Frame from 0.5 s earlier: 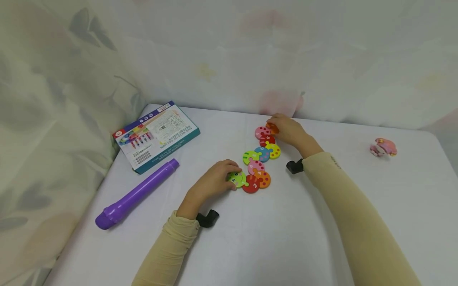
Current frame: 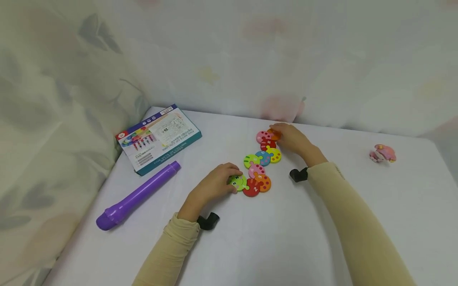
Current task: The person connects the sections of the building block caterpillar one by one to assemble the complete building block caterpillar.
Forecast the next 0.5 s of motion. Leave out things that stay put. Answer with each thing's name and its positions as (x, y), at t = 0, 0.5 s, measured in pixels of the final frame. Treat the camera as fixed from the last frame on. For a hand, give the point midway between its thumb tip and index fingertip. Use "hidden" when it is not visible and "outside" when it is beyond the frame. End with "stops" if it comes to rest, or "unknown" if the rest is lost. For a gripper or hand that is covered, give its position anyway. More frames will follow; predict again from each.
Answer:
left hand: (236, 183) (229, 156)
right hand: (270, 134) (331, 124)

